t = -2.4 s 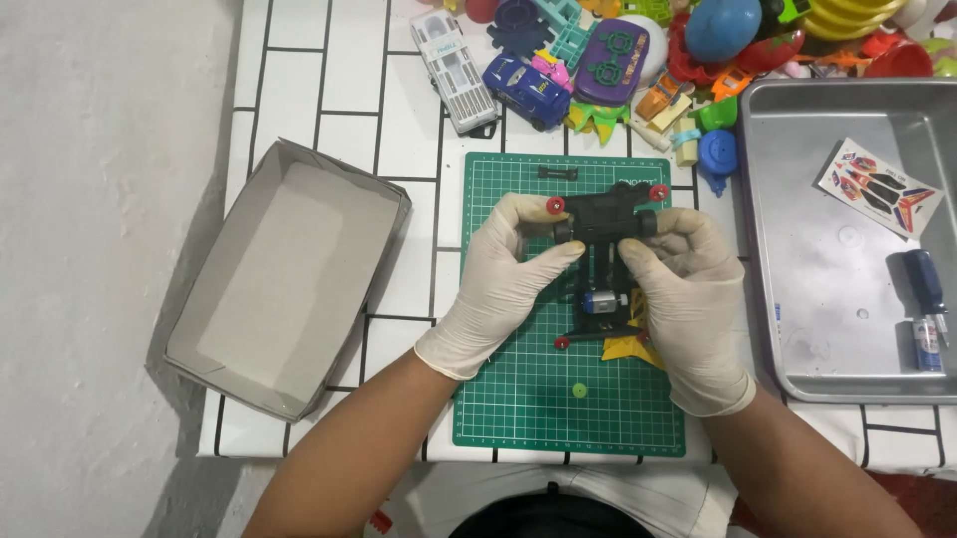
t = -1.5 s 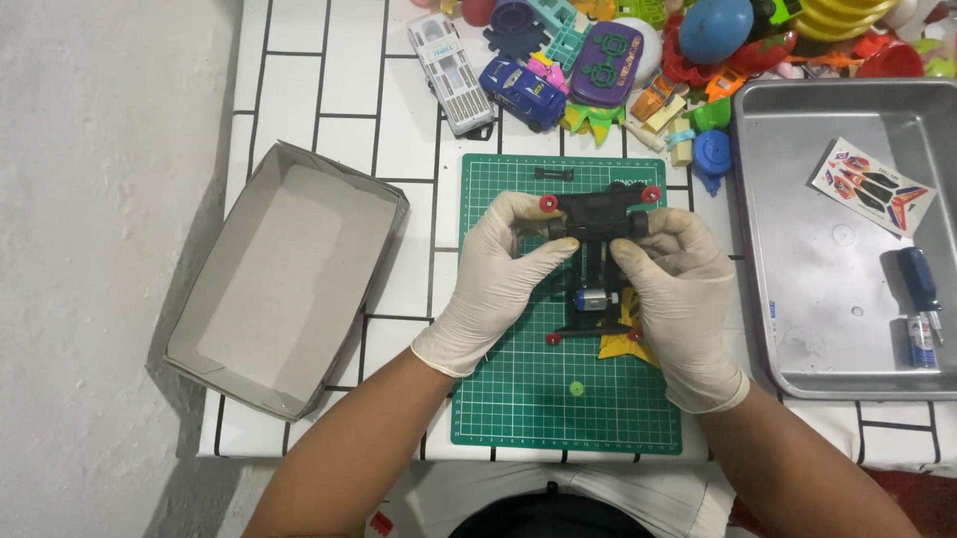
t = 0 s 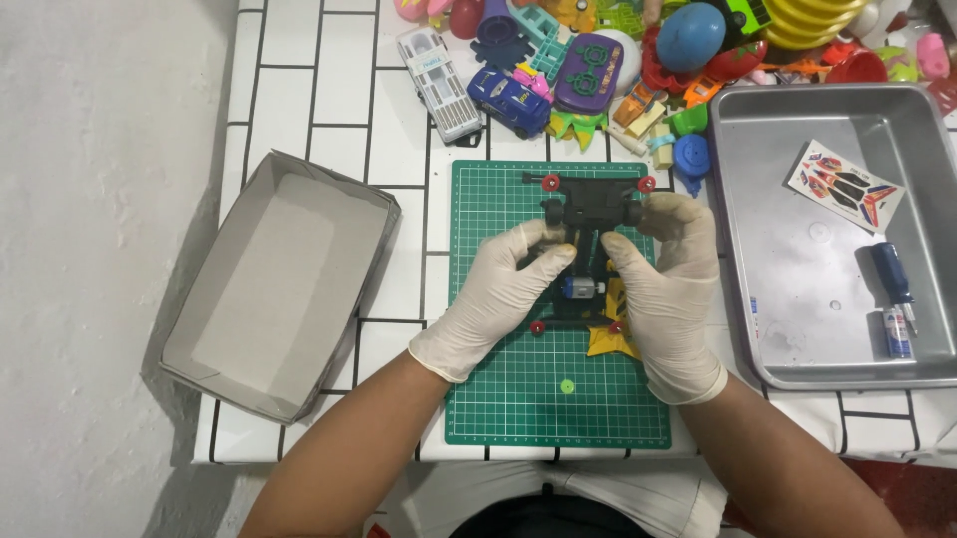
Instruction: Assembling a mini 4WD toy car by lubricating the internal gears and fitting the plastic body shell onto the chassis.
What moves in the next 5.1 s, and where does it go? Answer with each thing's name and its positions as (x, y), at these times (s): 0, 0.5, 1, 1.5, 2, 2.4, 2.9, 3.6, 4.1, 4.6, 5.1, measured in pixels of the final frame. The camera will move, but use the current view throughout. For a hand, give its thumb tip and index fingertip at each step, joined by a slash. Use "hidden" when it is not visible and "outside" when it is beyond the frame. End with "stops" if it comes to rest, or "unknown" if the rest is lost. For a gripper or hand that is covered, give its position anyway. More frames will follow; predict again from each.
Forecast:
black toy car chassis with red rollers: (585, 251) (586, 253) (588, 255) (586, 253) (587, 255) (587, 254) (584, 255) (522, 236) (537, 272) stops
left hand: (582, 248)/(583, 233) (588, 247)/(585, 232) (591, 250)/(589, 235) (587, 250)/(584, 233) (588, 249)/(586, 229) (586, 250)/(584, 234) (584, 248)/(583, 239) (510, 220)/(517, 218) (526, 257)/(529, 263) (522, 265)/(517, 283) (527, 271)/(518, 281)
right hand: (599, 227)/(649, 200) (605, 232)/(656, 208) (598, 230)/(671, 182) (601, 231)/(667, 187) (598, 231)/(665, 185) (604, 233)/(665, 188) (600, 235)/(678, 178) (620, 242)/(614, 223) (618, 255)/(615, 244) stops

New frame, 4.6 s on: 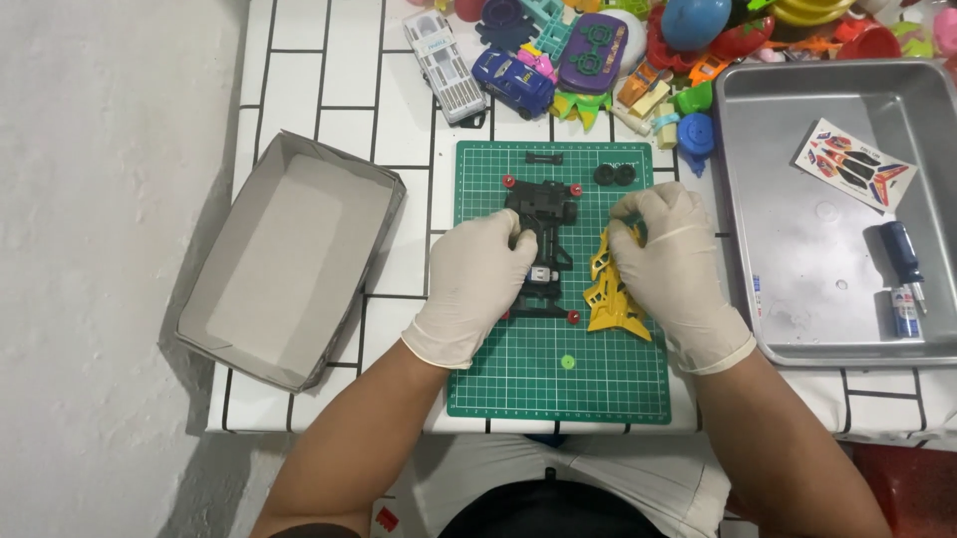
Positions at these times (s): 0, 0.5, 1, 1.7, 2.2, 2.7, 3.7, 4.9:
left hand: (525, 236)/(521, 255) (530, 243)/(521, 253) (508, 215)/(512, 221) (502, 210)/(507, 184) (498, 204)/(509, 183) (492, 203)/(511, 177) (471, 289)/(457, 292) (522, 155)/(524, 144)
right hand: (622, 227)/(617, 217) (622, 224)/(621, 212) (637, 212)/(631, 206) (626, 209)/(621, 181) (628, 203)/(630, 165) (626, 205)/(619, 171) (633, 205)/(624, 181) (636, 179)/(624, 157)

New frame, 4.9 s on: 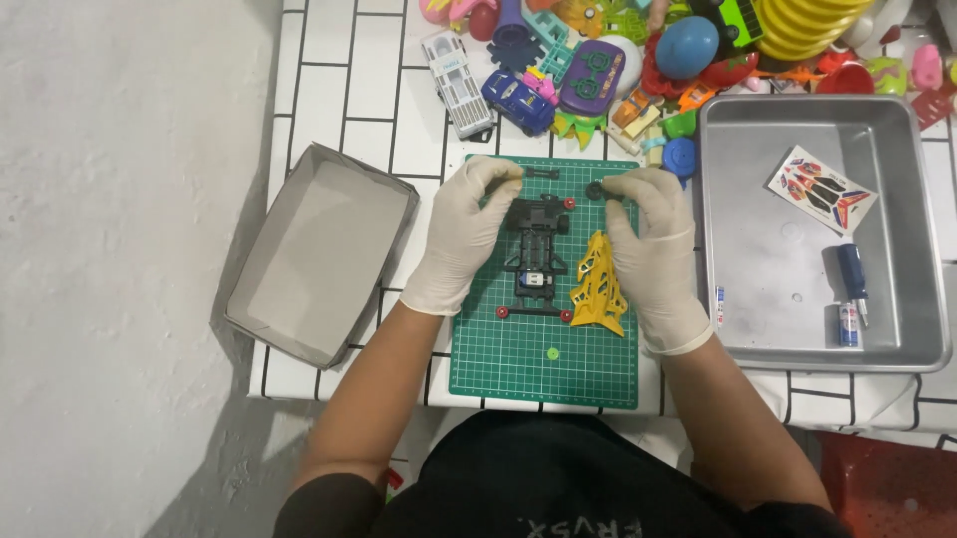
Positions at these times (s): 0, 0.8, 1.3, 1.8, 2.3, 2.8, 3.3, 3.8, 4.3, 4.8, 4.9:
small black wheel: (615, 194) (576, 210) (571, 214) (570, 215) (569, 216) (569, 218) (570, 216) (574, 208) (594, 208) (627, 198) (628, 198)
thin metal axle: hidden (553, 208) (555, 215) (555, 218) (551, 218) (554, 221) (556, 218) (548, 212) (565, 210) (593, 212) (593, 212)
left hand: (517, 179)/(519, 171) (547, 210)/(551, 198) (549, 211)/(551, 204) (549, 211)/(552, 205) (545, 214)/(551, 207) (547, 217)/(551, 213) (548, 216)/(552, 215) (555, 214)/(554, 204) (541, 208)/(539, 208) (532, 232)/(544, 185) (532, 235)/(544, 188)
right hand: (614, 202)/(603, 185) (573, 218)/(579, 194) (568, 223)/(572, 199) (568, 224)/(571, 199) (564, 226)/(567, 202) (567, 226)/(569, 202) (564, 221)/(568, 200) (570, 211)/(569, 188) (579, 212)/(587, 184) (620, 197)/(618, 176) (620, 197)/(618, 177)

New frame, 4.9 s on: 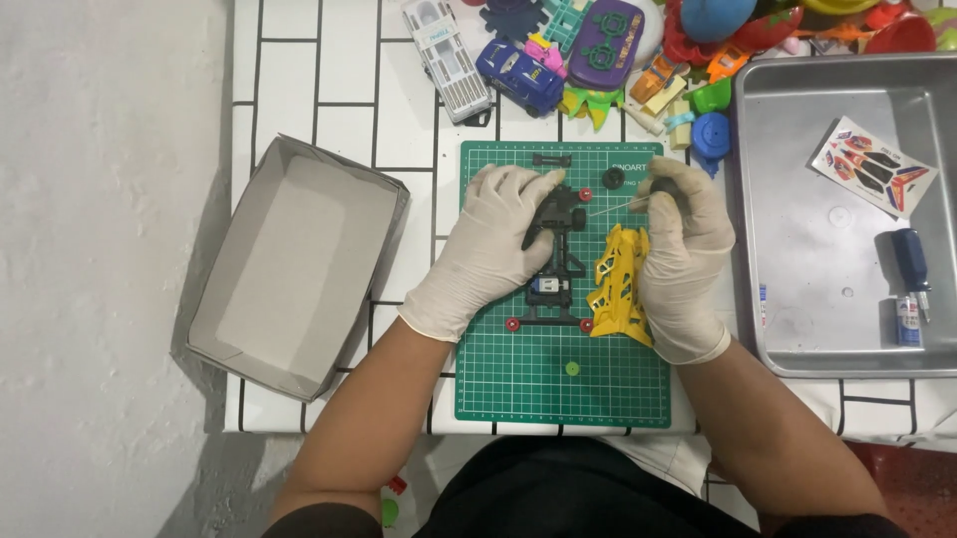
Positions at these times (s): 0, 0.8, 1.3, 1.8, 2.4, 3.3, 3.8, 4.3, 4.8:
black toy car chassis with red rollers: (550, 257) (528, 260) (519, 260) (509, 192) (497, 131) (604, 165) (560, 226) (539, 212) (541, 215)
small black wheel: (664, 188) (666, 189) (672, 189) (701, 190) (640, 211) (657, 190) (615, 222) (669, 193) (664, 193)
thin metal axle: (621, 206) (625, 214) (632, 216) (662, 214) (595, 228) (610, 198) (573, 241) (627, 187) (618, 184)
left hand: (547, 235)/(558, 178) (518, 237)/(524, 186) (502, 212)/(512, 177) (462, 151)/(454, 109) (458, 159)/(457, 142) (547, 205)/(540, 177) (534, 206)/(555, 188) (525, 194)/(535, 172) (526, 202)/(537, 180)
right hand: (659, 188)/(653, 164) (665, 189)/(653, 166) (674, 189)/(657, 166) (705, 190)/(688, 166) (639, 209)/(624, 189) (649, 200)/(651, 174) (603, 232)/(596, 212) (662, 196)/(665, 174) (651, 197)/(660, 172)

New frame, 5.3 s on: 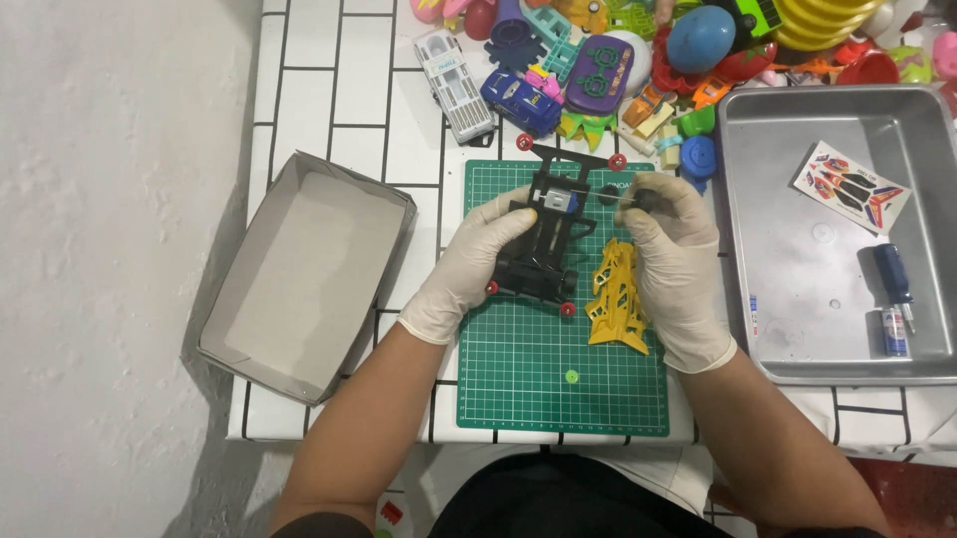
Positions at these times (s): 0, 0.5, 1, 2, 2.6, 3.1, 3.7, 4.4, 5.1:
black toy car chassis with red rollers: (550, 227) (556, 226) (561, 229) (579, 225) (560, 245) (546, 275) (546, 275) (539, 287) (539, 278)
small black wheel: (646, 200) (626, 197) (619, 201) (641, 199) (613, 213) (599, 225) (591, 234) (599, 247) (596, 239)
thin metal axle: (606, 194) (584, 191) (580, 196) (604, 190) (575, 211) (560, 226) (556, 238) (556, 248) (556, 241)
left hand: (537, 215)/(544, 191) (544, 217)/(551, 189) (551, 221)/(560, 191) (537, 210)/(552, 187) (539, 229)/(534, 215) (581, 383)/(586, 348) (570, 385)/(573, 376) (503, 245)/(512, 241) (514, 233)/(515, 238)
right hand: (628, 204)/(639, 178) (617, 206)/(626, 177) (612, 207)/(626, 184) (628, 203)/(647, 184) (595, 221)/(613, 198) (585, 237)/(594, 211) (579, 249)/(582, 222) (586, 258)/(578, 231) (585, 245)/(580, 223)

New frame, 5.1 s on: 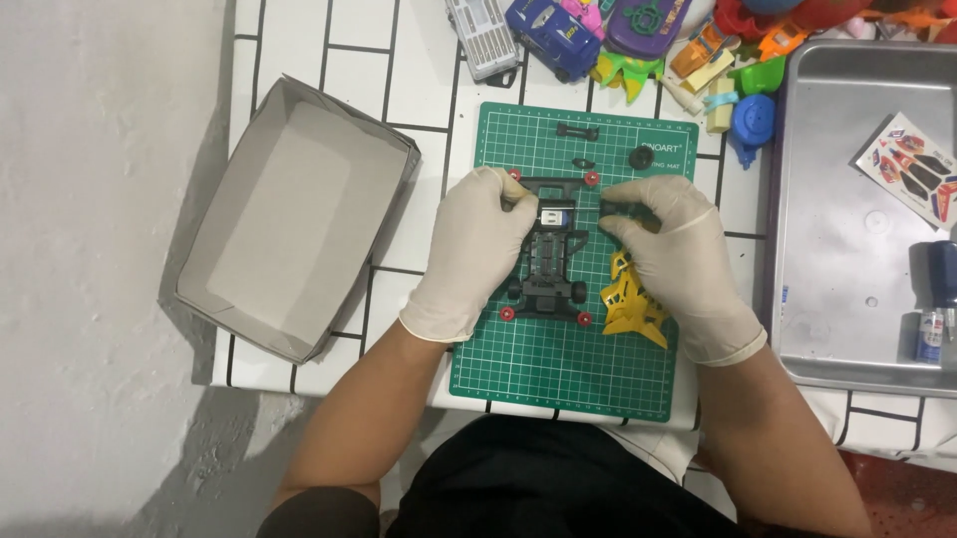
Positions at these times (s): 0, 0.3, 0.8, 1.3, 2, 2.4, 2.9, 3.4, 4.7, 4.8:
black toy car chassis with red rollers: (550, 248) (549, 247) (550, 248) (550, 247) (550, 246) (563, 211) (566, 200) (568, 202) (580, 210) (582, 211)
small black wheel: (619, 211) (616, 210) (616, 210) (616, 210) (614, 208) (633, 188) (638, 176) stops
thin metal axle: (574, 208) (571, 208) (569, 207) (569, 208) (566, 204) (585, 176) stops
left hand: (528, 196)/(528, 202) (529, 198)/(530, 207) (528, 201)/(529, 208) (529, 197)/(526, 201) (530, 197)/(529, 201) (548, 176)/(550, 159) (560, 168)/(556, 134) (566, 176)/(559, 137) (574, 184)/(574, 154) (576, 190)/(578, 157)
right hand: (607, 216)/(603, 190) (605, 215)/(602, 188) (605, 216)/(602, 189) (602, 218)/(599, 190) (601, 216)/(600, 188) (617, 191)/(624, 161) (626, 182)/(637, 157) (629, 184)/(643, 155) (630, 179)/(639, 147) (632, 178)/(639, 146)

